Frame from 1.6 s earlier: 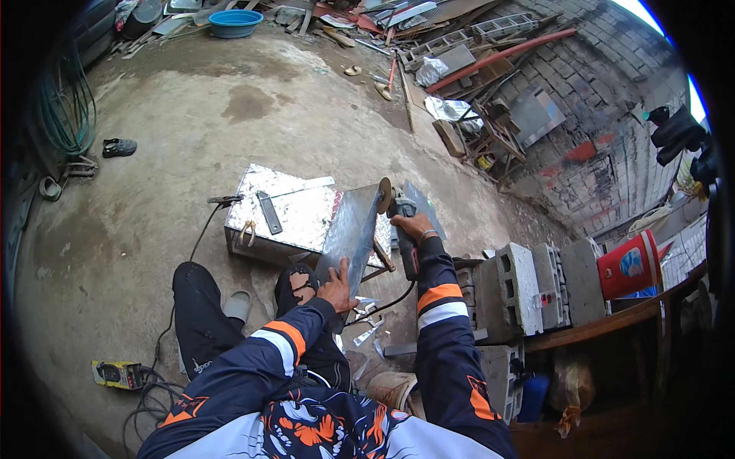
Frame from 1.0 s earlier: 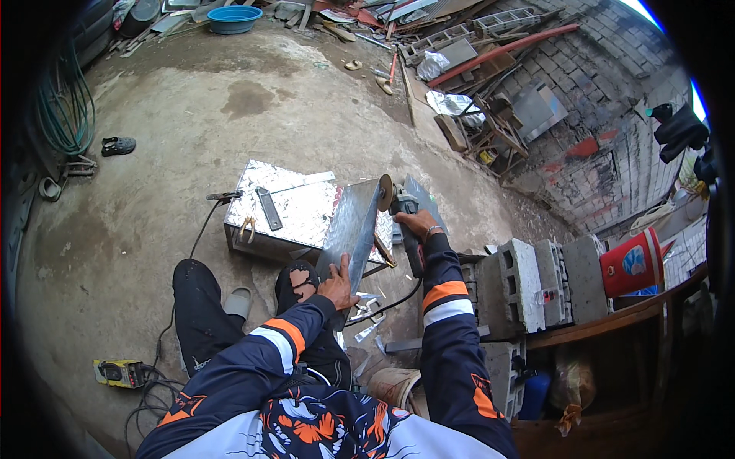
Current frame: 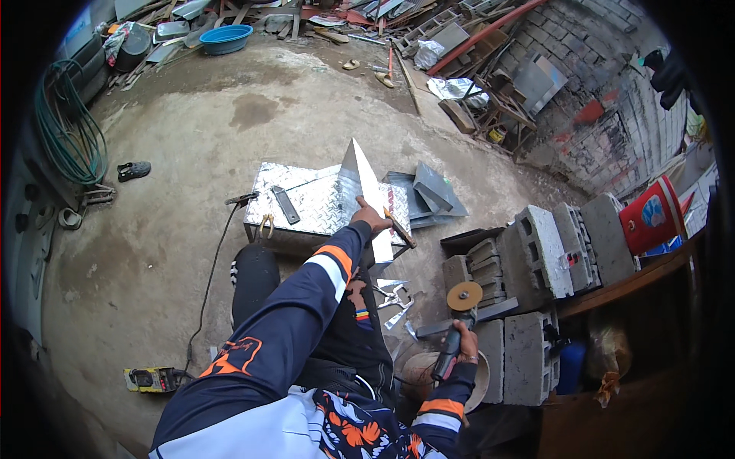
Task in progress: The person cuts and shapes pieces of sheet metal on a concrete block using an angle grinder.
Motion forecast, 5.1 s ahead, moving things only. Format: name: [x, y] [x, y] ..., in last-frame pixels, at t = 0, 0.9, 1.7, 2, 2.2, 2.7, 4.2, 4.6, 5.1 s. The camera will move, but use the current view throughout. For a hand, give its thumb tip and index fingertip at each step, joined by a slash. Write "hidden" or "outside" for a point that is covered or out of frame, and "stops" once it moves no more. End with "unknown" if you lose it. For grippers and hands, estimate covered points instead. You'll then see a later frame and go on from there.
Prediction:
bent sheet metal panel: [363, 195] [350, 197] [333, 204] [318, 208] [329, 197] [337, 196] [349, 194] [346, 194] [341, 198]
angle grinder: [456, 329] [444, 347] [430, 351] [433, 358] [437, 360] [446, 370] [482, 263] [444, 222] [401, 203]
left hand: [391, 224]/[353, 196] [345, 203]/[331, 191] [302, 207]/[302, 189] [286, 210]/[286, 196] [308, 193]/[308, 179] [306, 189]/[312, 176] [309, 203]/[321, 184] [306, 207]/[310, 196] [300, 208]/[307, 194]
right hand: [456, 321]/[453, 328] [448, 338]/[441, 344] [438, 342]/[432, 346] [441, 349]/[436, 352] [443, 355]/[438, 357] [451, 364]/[446, 366] [488, 251]/[492, 254] [443, 213]/[455, 211] [393, 219]/[416, 213]

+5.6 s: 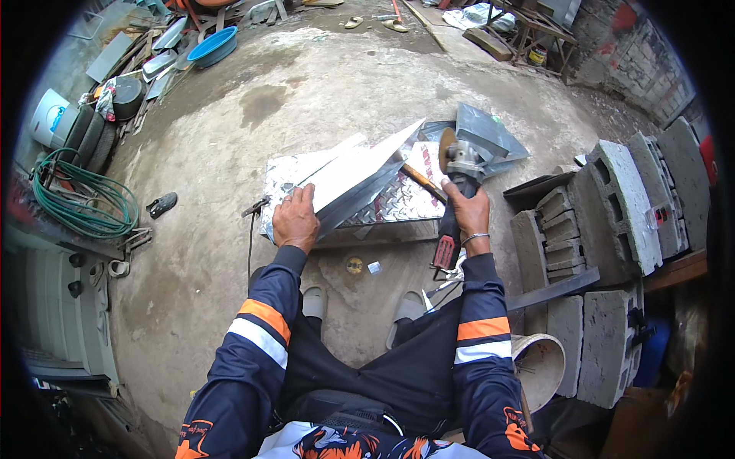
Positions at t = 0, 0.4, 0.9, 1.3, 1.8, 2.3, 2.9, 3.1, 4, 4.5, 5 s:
bent sheet metal panel: [358, 180] [356, 180] [348, 185] [348, 183] [352, 184] [358, 180] [334, 201] [331, 222] [331, 252] [321, 244] [319, 262]
angle grinder: [461, 186] [457, 186] [415, 190] [414, 182] [436, 155] [458, 141] [497, 170] [489, 171] [386, 178] [408, 156] [423, 154]
left hand: [306, 206]/[310, 188] [307, 209]/[310, 188] [304, 209]/[308, 190] [304, 214]/[308, 190] [303, 210]/[308, 191] [300, 215]/[307, 191] [279, 194]/[283, 186] [281, 210]/[276, 209] [287, 217]/[284, 215] [268, 212]/[267, 212] [262, 238]/[256, 233]
right hand: [445, 182]/[456, 183] [442, 189]/[452, 183] [404, 207]/[434, 195] [403, 202]/[435, 191] [422, 169]/[454, 169] [442, 151]/[471, 159] [482, 173]/[506, 183] [477, 178]/[502, 184] [378, 194]/[406, 179] [397, 170]/[425, 166] [413, 171]/[440, 166]

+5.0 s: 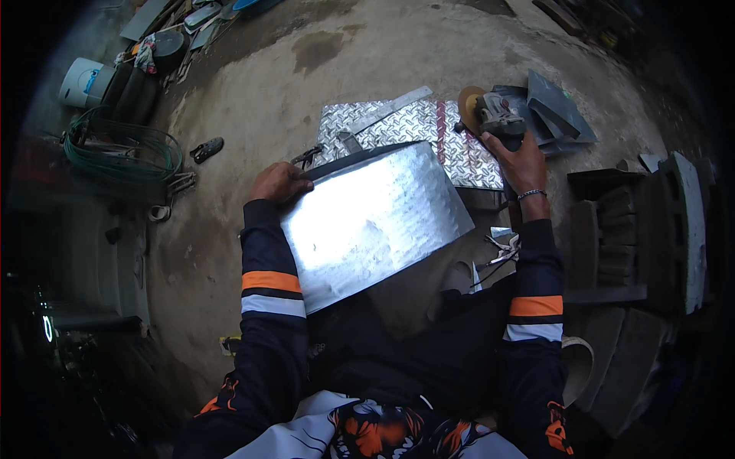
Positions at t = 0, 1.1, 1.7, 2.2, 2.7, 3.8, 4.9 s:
bent sheet metal panel: [371, 220] [353, 220] [355, 227] [357, 239] [353, 240] [368, 233] [373, 232]
angle grinder: [498, 119] [501, 106] [450, 121] [386, 153] [388, 152] [437, 138] [435, 129]
left hand: [311, 189]/[304, 183] [281, 198]/[275, 197] [284, 198]/[268, 196] [304, 194]/[289, 189] [304, 194]/[291, 189] [304, 193]/[288, 189] [310, 192]/[293, 186]
right hand: [487, 136]/[515, 136] [485, 126]/[516, 125] [436, 147]/[473, 137] [385, 180]/[419, 159] [385, 177]/[419, 155] [429, 160]/[466, 144] [425, 154]/[465, 139]

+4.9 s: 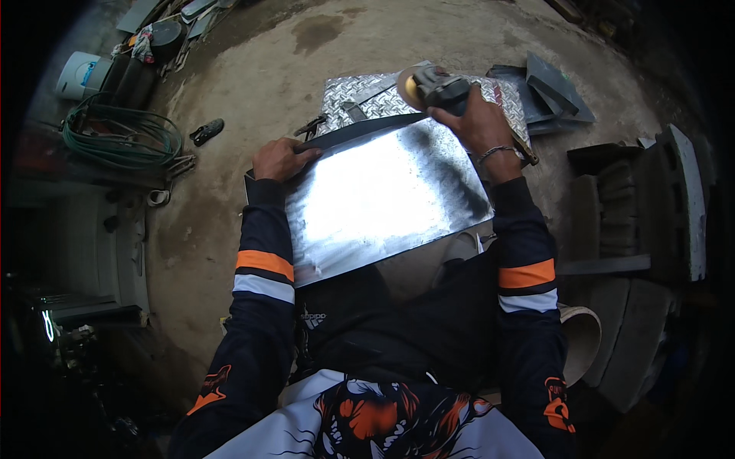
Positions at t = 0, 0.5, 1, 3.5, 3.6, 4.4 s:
bent sheet metal panel: [381, 195] [367, 202] [374, 201] [414, 221] stops
angle grinder: [442, 91] [400, 114] [423, 110] [551, 278] [551, 277] [558, 246]
left hand: [319, 154]/[301, 151] [322, 153]/[303, 150] [321, 154]/[304, 150] [369, 151]/[357, 142] stops
right hand: [434, 113]/[471, 102] [400, 140]/[430, 117] [419, 133]/[451, 115] [547, 270]/[545, 278] [546, 268]/[544, 276] [550, 239]/[551, 245]

